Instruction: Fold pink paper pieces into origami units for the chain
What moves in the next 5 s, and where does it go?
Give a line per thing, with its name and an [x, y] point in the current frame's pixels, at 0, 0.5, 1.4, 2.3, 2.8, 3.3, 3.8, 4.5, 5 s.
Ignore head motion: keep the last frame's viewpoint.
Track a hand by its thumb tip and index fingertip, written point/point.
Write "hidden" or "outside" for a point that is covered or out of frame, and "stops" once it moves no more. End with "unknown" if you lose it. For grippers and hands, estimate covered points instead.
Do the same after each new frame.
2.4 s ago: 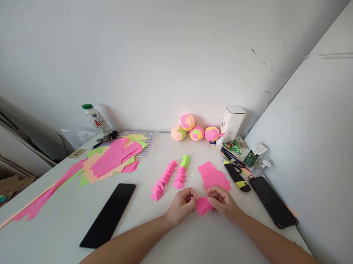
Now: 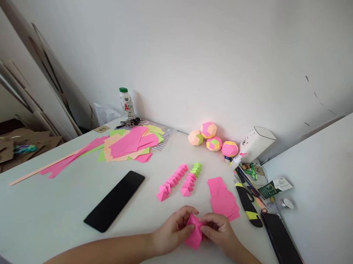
pink origami paper piece: [194, 232] [193, 230] [191, 231] [192, 230] [193, 231] [195, 233] [195, 235] [198, 238] [198, 219]
left hand: [197, 225]/[198, 216] [197, 230]/[198, 216] [197, 227]/[197, 216] [194, 227]/[197, 225] [194, 228]/[196, 231] [195, 228]/[196, 232] [197, 230]/[193, 237] [199, 225]/[190, 229] [197, 219]/[190, 222]
right hand: [200, 227]/[198, 225] [200, 225]/[197, 223] [200, 227]/[195, 223] [199, 228]/[194, 226] [198, 228]/[194, 229] [198, 227]/[193, 230] [199, 230]/[196, 238] [199, 229]/[205, 234] [203, 219]/[204, 226]

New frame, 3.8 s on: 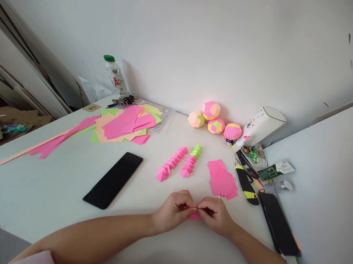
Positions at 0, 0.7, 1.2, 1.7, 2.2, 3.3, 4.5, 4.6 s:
pink origami paper piece: [195, 213] [198, 215] [198, 199] [196, 207] [195, 207] [193, 203] [197, 206] [197, 206]
left hand: [197, 209]/[193, 215] [199, 205]/[190, 208] [198, 200]/[190, 201] [199, 211]/[199, 201] [198, 208]/[198, 201] [197, 205]/[193, 202] [197, 207]/[198, 211] [197, 208]/[198, 212]
right hand: [199, 209]/[196, 215] [199, 207]/[204, 212] [203, 199]/[204, 205] [201, 203]/[200, 196] [200, 203]/[198, 198] [198, 207]/[193, 204] [199, 205]/[199, 210] [199, 205]/[200, 210]

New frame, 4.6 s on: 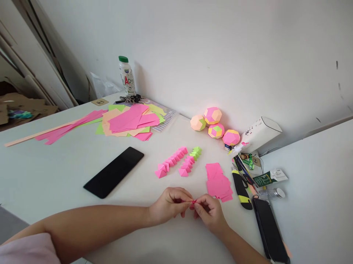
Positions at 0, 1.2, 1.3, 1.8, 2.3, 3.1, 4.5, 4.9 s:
left hand: [193, 204]/[194, 209] [193, 203]/[196, 208] [193, 202]/[196, 208] [193, 202]/[195, 208] [193, 205]/[194, 211] [196, 202]/[179, 205] [194, 198]/[188, 207] [193, 195]/[187, 207]
right hand: [195, 203]/[195, 209] [193, 204]/[196, 207] [193, 204]/[195, 206] [194, 203]/[196, 205] [192, 205]/[193, 209] [198, 203]/[198, 207] [199, 207]/[193, 205] [194, 211]/[191, 207]

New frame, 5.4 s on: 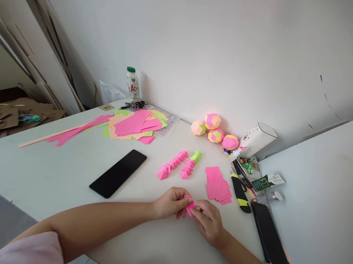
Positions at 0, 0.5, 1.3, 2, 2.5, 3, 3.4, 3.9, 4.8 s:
left hand: [194, 199]/[189, 208] [192, 203]/[194, 209] [192, 203]/[195, 208] [193, 212]/[190, 211] [194, 210]/[186, 215] [190, 205]/[187, 207] [190, 212]/[186, 212] [190, 210]/[184, 212] [197, 207]/[185, 210]
right hand: [196, 213]/[189, 210] [197, 209]/[190, 209] [193, 204]/[193, 205] [192, 206]/[196, 210] [193, 207]/[197, 210] [196, 204]/[198, 209] [192, 208]/[196, 212] [192, 212]/[194, 212] [195, 211]/[201, 214]

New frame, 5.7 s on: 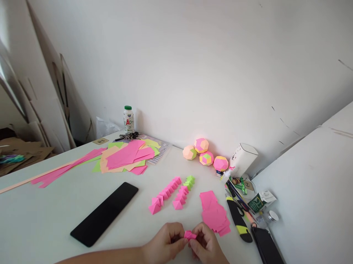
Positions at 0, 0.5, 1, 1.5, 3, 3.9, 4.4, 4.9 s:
left hand: [191, 239]/[180, 246] [191, 241]/[180, 246] [191, 240]/[179, 247] [189, 241]/[179, 248] [190, 242]/[178, 247] [191, 240]/[179, 246] [189, 226]/[183, 245] [188, 235]/[190, 241]
right hand: [191, 237]/[194, 240] [191, 238]/[194, 240] [190, 238]/[194, 240] [190, 238]/[194, 240] [190, 239]/[193, 240] [190, 239]/[194, 241] [190, 243]/[187, 249] [189, 239]/[185, 241]

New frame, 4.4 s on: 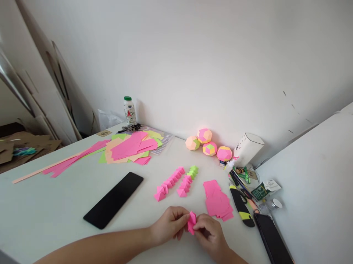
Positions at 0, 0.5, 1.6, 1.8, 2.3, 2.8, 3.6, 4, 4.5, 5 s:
left hand: [194, 213]/[188, 230] [192, 222]/[195, 227] [189, 227]/[197, 214] [189, 229]/[197, 213] [193, 224]/[187, 228] [191, 225]/[185, 224] [193, 220]/[194, 216] [192, 225]/[195, 220] [191, 227]/[195, 218] [189, 228]/[196, 223]
right hand: [195, 228]/[192, 233] [194, 225]/[189, 227] [194, 225]/[194, 229] [195, 226]/[194, 227] [195, 225]/[194, 226] [194, 227]/[194, 229] [196, 224]/[190, 227] [195, 224]/[189, 226] [194, 223]/[195, 226] [193, 223]/[197, 233]

